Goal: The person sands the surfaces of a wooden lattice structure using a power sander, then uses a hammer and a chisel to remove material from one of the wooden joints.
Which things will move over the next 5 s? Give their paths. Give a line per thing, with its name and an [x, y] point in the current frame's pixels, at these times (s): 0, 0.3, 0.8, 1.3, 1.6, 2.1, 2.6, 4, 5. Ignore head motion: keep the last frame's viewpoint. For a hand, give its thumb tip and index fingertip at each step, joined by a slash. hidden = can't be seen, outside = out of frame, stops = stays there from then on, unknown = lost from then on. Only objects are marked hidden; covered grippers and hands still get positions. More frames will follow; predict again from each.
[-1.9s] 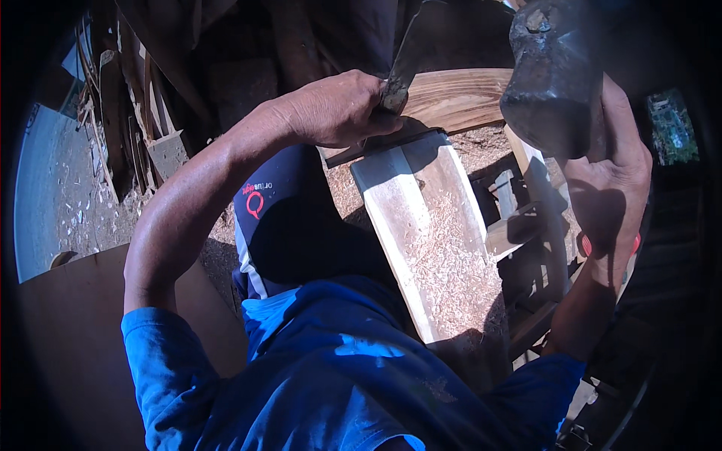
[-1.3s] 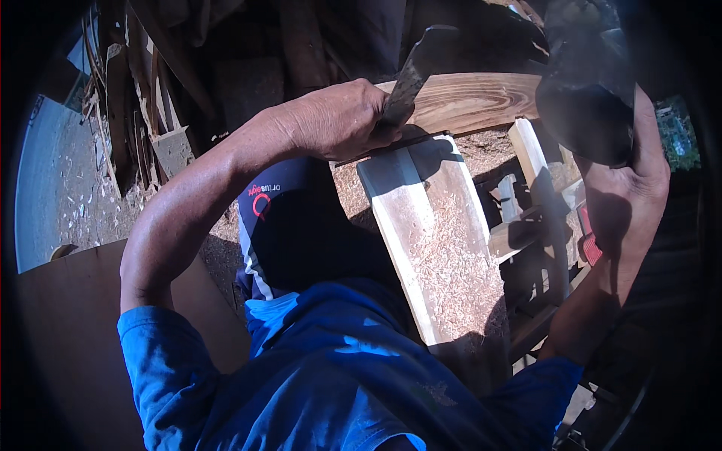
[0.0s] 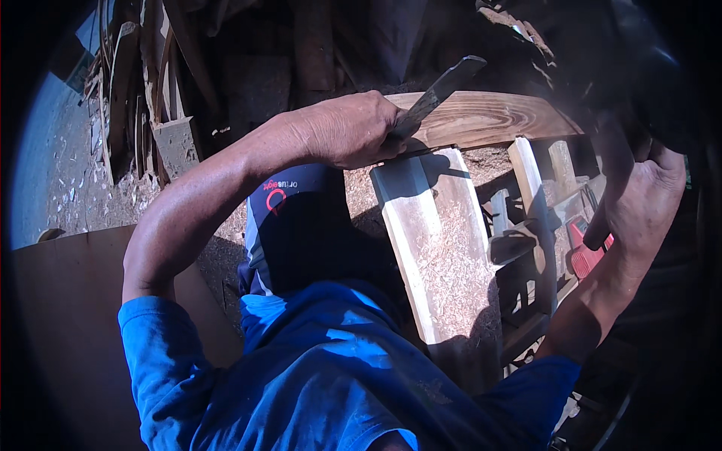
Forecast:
short-handled steel sledge hammer: [643, 85] [517, 68] [627, 93] [648, 149] [498, 79] [559, 69] [505, 32] [623, 74] [439, 57]
flat steel chisel: [423, 107] [409, 104] [417, 99] [421, 116] [413, 116] [409, 117] [401, 116] [402, 108] [375, 131]
left hand: [400, 145]/[384, 144] [389, 148]/[382, 143] [400, 147]/[382, 139] [394, 152]/[385, 146] [392, 149]/[383, 146] [393, 149]/[383, 143] [382, 147]/[373, 139] [384, 151]/[377, 140] [372, 157]/[364, 149]
right hand: [595, 120]/[617, 68] [529, 120]/[532, 53] [578, 126]/[599, 102] [602, 151]/[618, 114] [537, 126]/[534, 74] [530, 137]/[546, 70] [523, 110]/[537, 42] [590, 127]/[601, 86] [479, 129]/[488, 68]

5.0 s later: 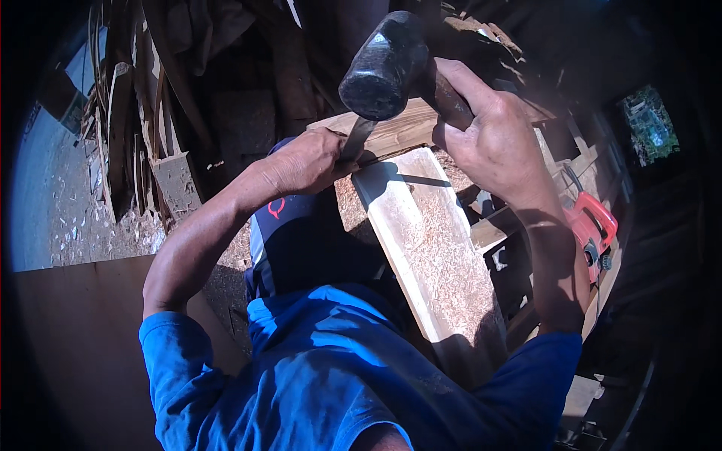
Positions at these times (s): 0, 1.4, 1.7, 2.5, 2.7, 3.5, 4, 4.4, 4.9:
short-handled steel sledge hammer: [393, 65] [416, 61] [438, 37] [467, 52] [475, 42] [467, 33] [484, 127] [473, 151] [454, 181]
flat steel chisel: [355, 141] [376, 130] [378, 129] [370, 104] [383, 109] [377, 104] [354, 189] [366, 190] [362, 203]
left hand: [355, 164]/[348, 159] [381, 149]/[370, 144] [372, 157]/[362, 152] [383, 140]/[368, 137] [386, 146]/[374, 139] [387, 141]/[373, 137] [330, 189]/[349, 163] [343, 188]/[351, 172] [342, 189]/[348, 171]
right hand: [437, 118]/[433, 66] [470, 104]/[463, 46] [468, 87]/[474, 33] [489, 100]/[498, 49] [451, 59]/[478, 2] [483, 84]/[490, 34] [509, 171]/[507, 128] [504, 195]/[500, 151] [487, 220]/[485, 176]

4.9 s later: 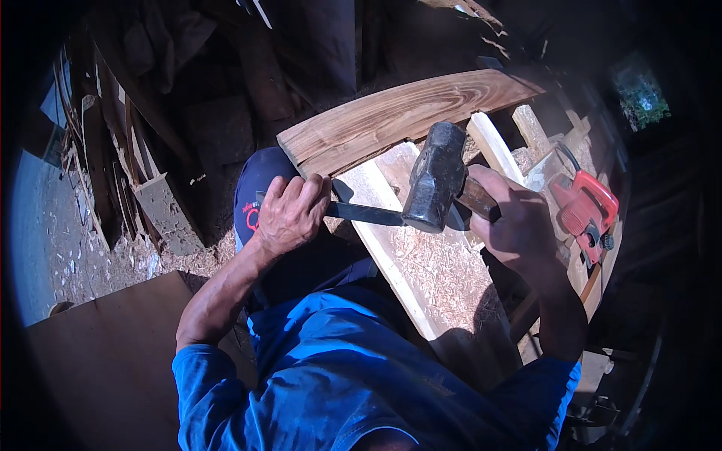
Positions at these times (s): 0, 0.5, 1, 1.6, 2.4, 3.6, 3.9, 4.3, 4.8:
short-handled steel sledge hammer: [440, 178] [432, 206] [424, 238] [418, 249] [418, 248] [466, 63] [466, 62] [395, 31] [479, 12]
flat steel chisel: [344, 211] [349, 188] [386, 8] [366, 55] [339, 105] [328, 84] [343, 86] [381, 99] [363, 91]
left hand: [321, 198]/[324, 178] [320, 184]/[317, 175] [314, 27]/[319, 2] [381, 63]/[396, 74] [367, 141]/[366, 126] [364, 106]/[358, 113] [376, 119]/[365, 125] [391, 140]/[386, 131] [390, 129]/[384, 123]
right hand: [480, 217]/[474, 169] [466, 241]/[462, 196] [457, 268]/[453, 233] [451, 274]/[447, 241] [454, 274]/[446, 239] [518, 127]/[513, 80] [525, 126]/[514, 79] [485, 88]/[470, 28] [538, 84]/[546, 33]

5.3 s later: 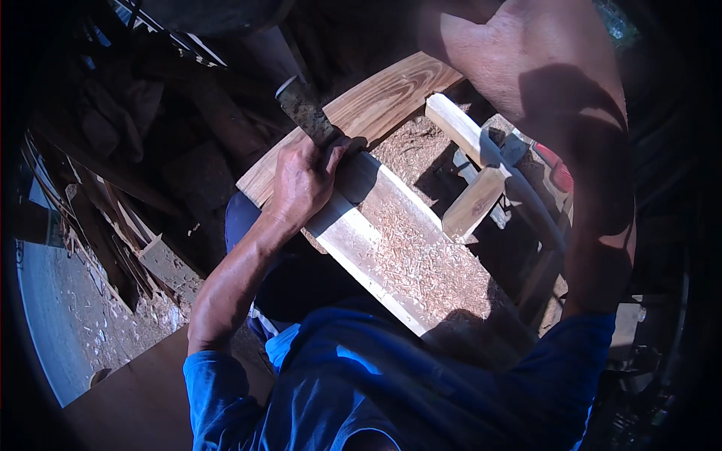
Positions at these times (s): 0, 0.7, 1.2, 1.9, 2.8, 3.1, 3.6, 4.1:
short-handled steel sledge hammer: [226, 11] [308, 6] [476, 118] [436, 264] [437, 304] [428, 301] [418, 283] [416, 271]
flat steel chisel: [311, 120] [314, 100] [212, 148] [261, 132] [286, 115] [252, 94] [279, 113] [289, 109]
left hand: [341, 146]/[340, 137] [350, 135]/[341, 136] [231, 180]/[239, 181] [234, 148]/[235, 129] [286, 131]/[293, 137] [272, 102]/[284, 91] [316, 142]/[318, 133] [334, 145]/[332, 137]
right hand: [454, 41]/outside [452, 29]/outside [505, 170]/[493, 120] [454, 295]/[460, 257] [464, 322]/[463, 279] [459, 326]/[461, 282] [435, 295]/[449, 264] [443, 288]/[452, 265]

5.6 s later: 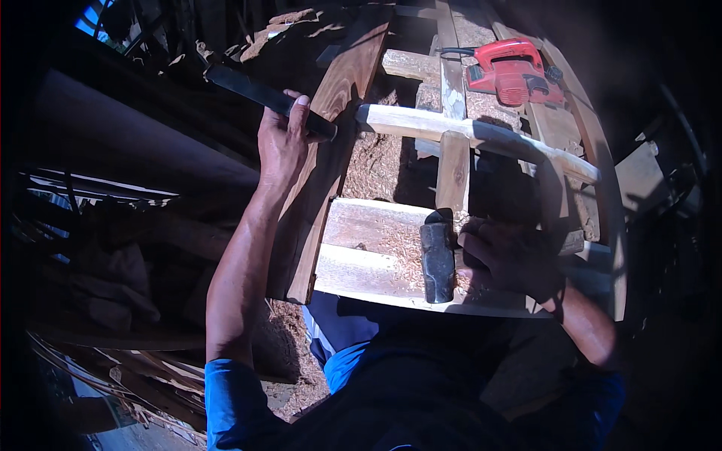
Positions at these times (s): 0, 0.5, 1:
flat steel chisel: [274, 100] [315, 78] [321, 74]
left hand: [302, 99]/[302, 103] [333, 81]/[330, 83] [341, 80]/[333, 83]

